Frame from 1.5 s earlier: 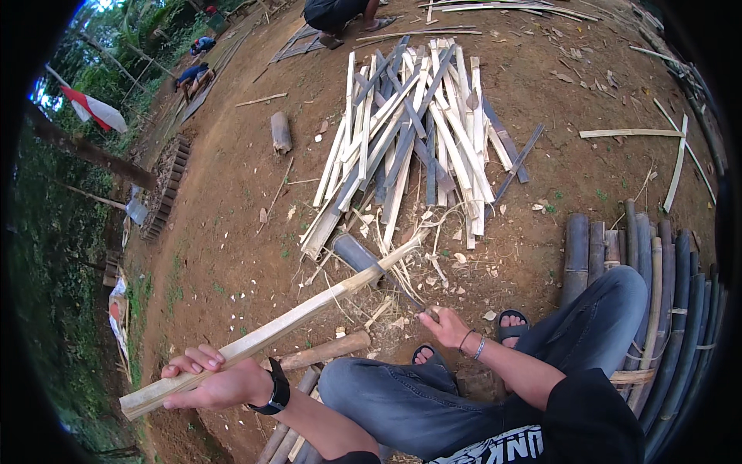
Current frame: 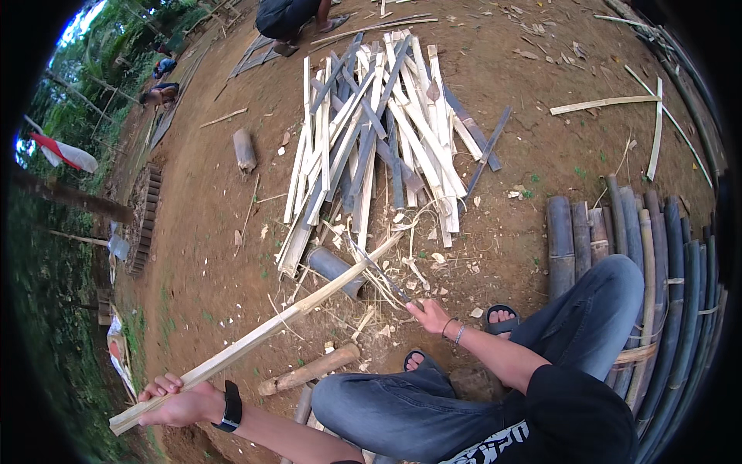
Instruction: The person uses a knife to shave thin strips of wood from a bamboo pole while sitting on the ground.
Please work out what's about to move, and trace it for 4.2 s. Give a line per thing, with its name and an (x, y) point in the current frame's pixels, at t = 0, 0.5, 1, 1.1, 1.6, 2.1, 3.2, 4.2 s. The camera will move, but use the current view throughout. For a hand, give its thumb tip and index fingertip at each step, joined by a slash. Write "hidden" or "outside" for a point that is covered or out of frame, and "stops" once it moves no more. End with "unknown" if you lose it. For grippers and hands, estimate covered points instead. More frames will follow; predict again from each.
long pale bamboo strip: (264, 332) (263, 333) (264, 363) (260, 369) (259, 369) (261, 372) (258, 390) (255, 406)
long dark-bladed knife: (386, 280) (412, 256) (400, 268) (375, 302) (343, 305) (354, 298) (320, 309) (349, 312)
left hand: (143, 425)/(148, 392) (145, 423)/(152, 390) (165, 458)/(171, 420) outside/(171, 424) outside/(170, 424) outside/(175, 431) outside/(195, 441) outside/(203, 447)
right hand: (407, 304)/(422, 315) (419, 276)/(435, 291) (412, 301)/(428, 311) (399, 324)/(421, 329) (392, 332)/(414, 334) (394, 325)/(416, 335) (383, 368)/(392, 366) (388, 360)/(409, 362)

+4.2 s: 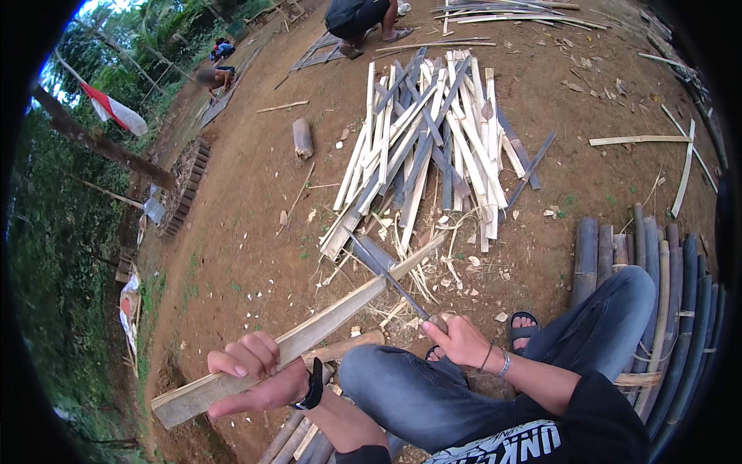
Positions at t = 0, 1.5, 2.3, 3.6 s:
long pale bamboo strip: (310, 333) (316, 319) (323, 293) (318, 292)
long dark-bladed knife: (394, 282) (411, 283) (440, 259) (474, 238)
left hand: (210, 416)/(240, 372) (198, 403)/(228, 360) (183, 377)/(212, 337) (177, 368)/(188, 322)
right hand: (423, 328)/(439, 338) (432, 312)/(452, 327) (447, 279)/(459, 298) (488, 260)/(490, 281)

